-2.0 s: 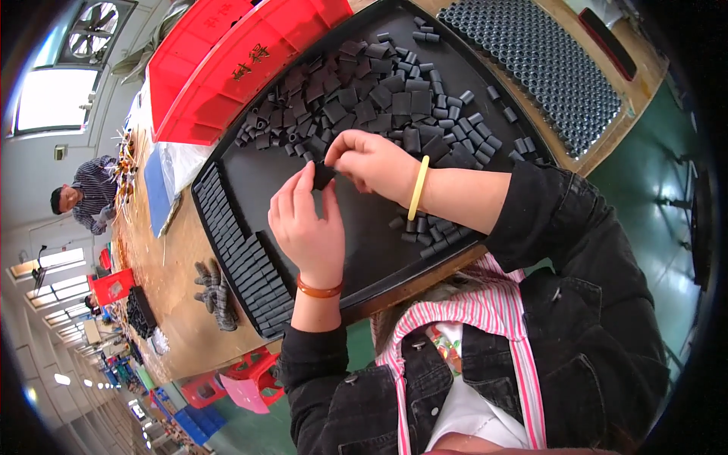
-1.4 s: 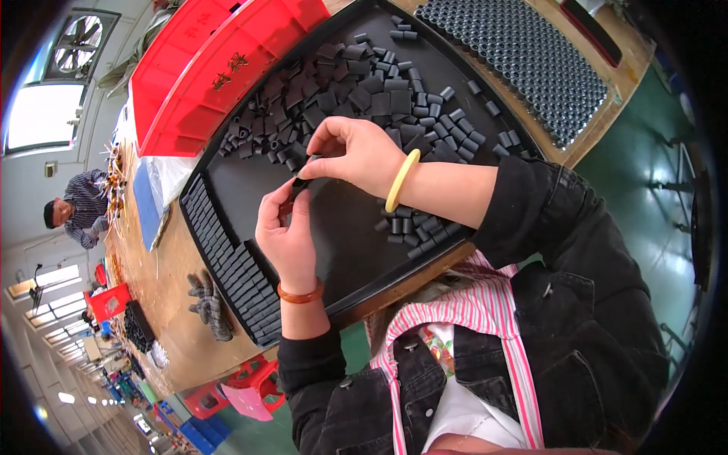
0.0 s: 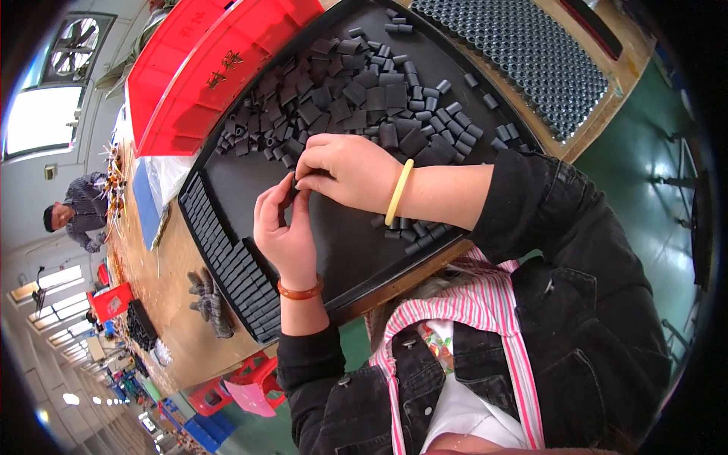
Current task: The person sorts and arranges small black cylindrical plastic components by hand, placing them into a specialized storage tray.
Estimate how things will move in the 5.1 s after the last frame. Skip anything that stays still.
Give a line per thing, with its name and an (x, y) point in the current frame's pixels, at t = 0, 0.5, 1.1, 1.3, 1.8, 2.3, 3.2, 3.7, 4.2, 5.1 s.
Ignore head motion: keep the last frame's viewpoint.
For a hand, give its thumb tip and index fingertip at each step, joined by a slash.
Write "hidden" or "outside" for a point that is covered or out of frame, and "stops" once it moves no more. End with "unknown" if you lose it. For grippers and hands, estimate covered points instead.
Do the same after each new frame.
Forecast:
black plastic sleeve: (291, 191) (236, 233) hidden hidden hidden hidden hidden hidden hidden hidden
black plastic sleeve: hidden hidden hidden hidden hidden hidden (289, 162) (300, 177) (294, 181) (301, 185)
left hand: (302, 190)/(291, 175) (233, 239)/(232, 228) (260, 214)/(252, 191) (308, 164)/(277, 147) (287, 152)/(277, 162) (288, 153)/(279, 144) (278, 167)/(278, 157) (307, 187)/(291, 165) (301, 186)/(294, 177) (313, 186)/(300, 170)
right hand: (307, 183)/(308, 174) (309, 184)/(314, 178) (314, 139)/(313, 142) (312, 135)/(309, 142) (306, 143)/(306, 151) (320, 144)/(309, 158) (299, 160)/(306, 171) (305, 178)/(311, 176) (302, 158)/(303, 163) (311, 182)/(316, 170)

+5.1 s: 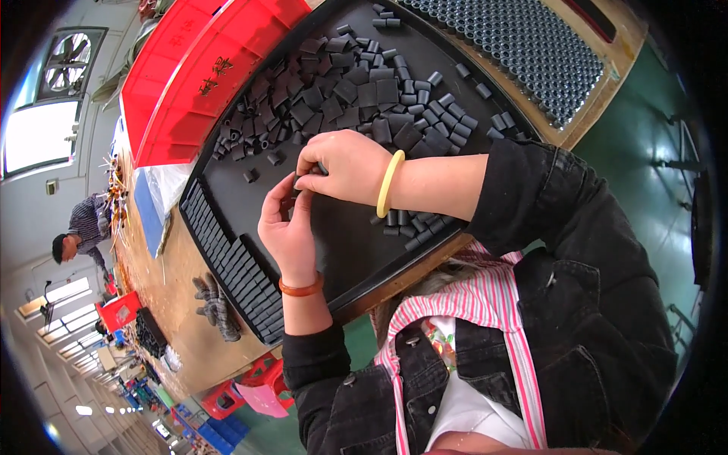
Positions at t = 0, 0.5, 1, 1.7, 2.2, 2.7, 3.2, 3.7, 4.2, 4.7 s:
black plastic sleeve: (295, 189) (291, 185) (300, 192) (302, 186) (308, 191) (303, 190) (257, 205) (232, 233) hidden hidden
handful of small black cylinders: (317, 169) (321, 166) (324, 162) hidden hidden hidden hidden hidden (328, 184) hidden
left hand: (307, 188)/(293, 174) (282, 196)/(279, 176) (294, 198)/(291, 177) (300, 197)/(291, 179) (304, 196)/(295, 171) (302, 199)/(293, 180) (257, 215)/(249, 202) (235, 242)/(233, 230) (244, 197)/(242, 183) (273, 138)/(259, 134)
right hand: (304, 185)/(309, 172) (293, 174)/(301, 177) (301, 185)/(308, 178) (300, 180)/(309, 173) (299, 180)/(311, 182) (300, 180)/(311, 178) (304, 181)/(310, 183) (299, 171)/(303, 183) (298, 167)/(303, 182) (290, 173)/(294, 183)

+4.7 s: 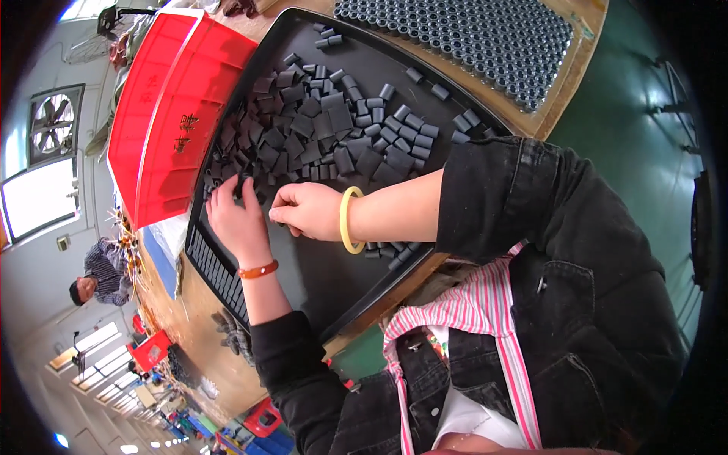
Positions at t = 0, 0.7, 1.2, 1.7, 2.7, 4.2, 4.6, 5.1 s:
black plastic sleeve: hidden hidden hidden hidden (282, 230) (227, 271) hidden hidden
handful of small black cylinders: hidden hidden hidden hidden hidden (312, 208) (314, 208) (317, 226)
small black cylinder: hidden hidden hidden (253, 215) (238, 221) stops
left hand: (250, 182)/(237, 181) (237, 207)/(235, 203) (278, 212)/(262, 204) (261, 220)/(250, 213) (288, 237)/(272, 223) (233, 274)/(226, 266) (237, 280)/(233, 263) (259, 254)/(250, 240)
right hand: (268, 217)/(275, 223) (268, 204)/(271, 200) (268, 201)/(275, 205) (267, 202)/(273, 208) (286, 225)/(287, 216) (267, 196)/(282, 212) (272, 189)/(286, 209) (300, 230)/(289, 228)

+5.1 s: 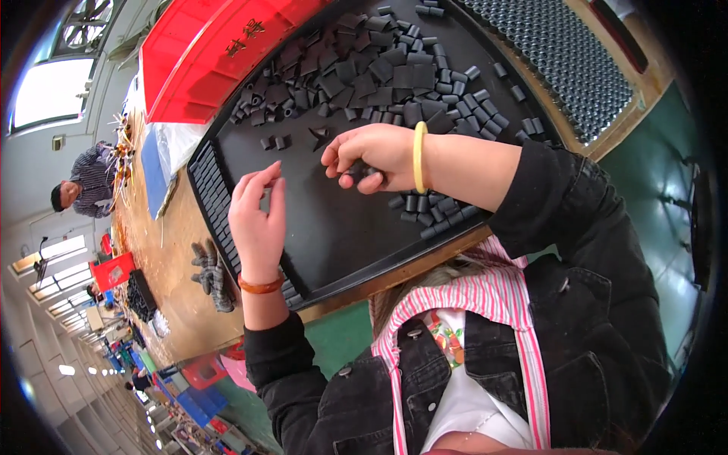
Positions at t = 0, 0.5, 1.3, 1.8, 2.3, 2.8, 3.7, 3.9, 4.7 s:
black plastic sleeve: hidden hidden (315, 173) (314, 176) (315, 175) (310, 177) (231, 188) (233, 185) hidden
handful of small black cylinders: (359, 172) (351, 169) hidden hidden (342, 146) (339, 158) hidden hidden (351, 119)
left hand: (280, 183)/(275, 166) (304, 158)/(289, 150) (322, 176)/(311, 165) (326, 177)/(313, 164) (325, 180)/(314, 163) (324, 178)/(309, 161) (237, 192)/(232, 183) (234, 189)/(230, 180) (300, 188)/(297, 169)
right hand: (341, 169)/(327, 164) (323, 152)/(325, 158) (317, 162)/(316, 157) (320, 164)/(326, 150) (321, 168)/(328, 156) (327, 174)/(330, 165) (319, 155)/(324, 149) (320, 154)/(328, 150) (335, 97)/(329, 107)

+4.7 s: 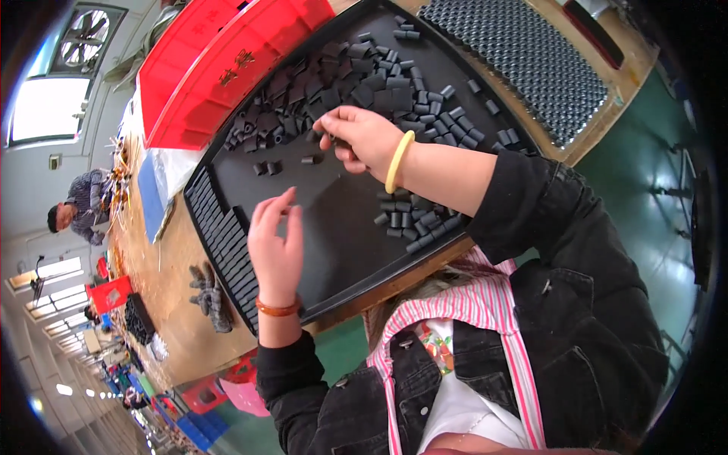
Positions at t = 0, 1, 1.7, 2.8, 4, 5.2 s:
black plastic sleeve: hidden hidden hidden (253, 153) (300, 187) (305, 185)
handful of small black cylinders: (339, 142) (342, 149) (340, 162) (342, 175) hidden hidden
left hand: (294, 209)/(290, 191) (259, 162)/(252, 154) (278, 148)/(271, 149) (263, 144)/(261, 140) (309, 186)/(304, 173) (319, 182)/(310, 174)
right hand: (324, 123)/(318, 131) (323, 124)/(321, 140) (317, 139)/(317, 158) (315, 153)/(306, 167) (307, 178)/(317, 174) (308, 172)/(313, 162)

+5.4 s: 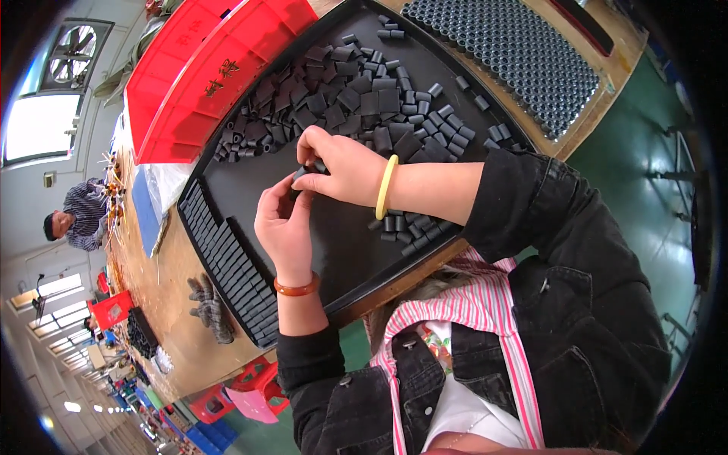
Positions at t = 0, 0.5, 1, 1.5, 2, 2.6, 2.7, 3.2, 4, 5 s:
black plastic sleeve: (295, 191) (293, 190) (268, 196) (214, 216) hidden hidden hidden hidden hidden hidden
black plastic sleeve: hidden hidden hidden hidden hidden (297, 118) (294, 121) (284, 188) (294, 191) (293, 184)
handful of small black cylinders: (315, 167) (317, 175) (327, 170) (336, 166) (325, 165) hidden hidden hidden hidden hidden
left hand: (309, 188)/(298, 176) (307, 188)/(295, 175) (271, 202)/(262, 190) (221, 222)/(218, 212) (222, 232)/(212, 211) (305, 126)/(295, 100) (301, 129)/(289, 105) (272, 187)/(267, 178) (304, 194)/(295, 186) (285, 198)/(274, 176)
right hand: (300, 181)/(305, 167) (305, 189)/(309, 178) (300, 172)/(306, 175) (312, 154)/(310, 162) (298, 146)/(298, 160) (286, 213)/(283, 213) (283, 206)/(282, 207) (294, 181)/(296, 177) (295, 180)/(301, 170) (297, 172)/(304, 174)

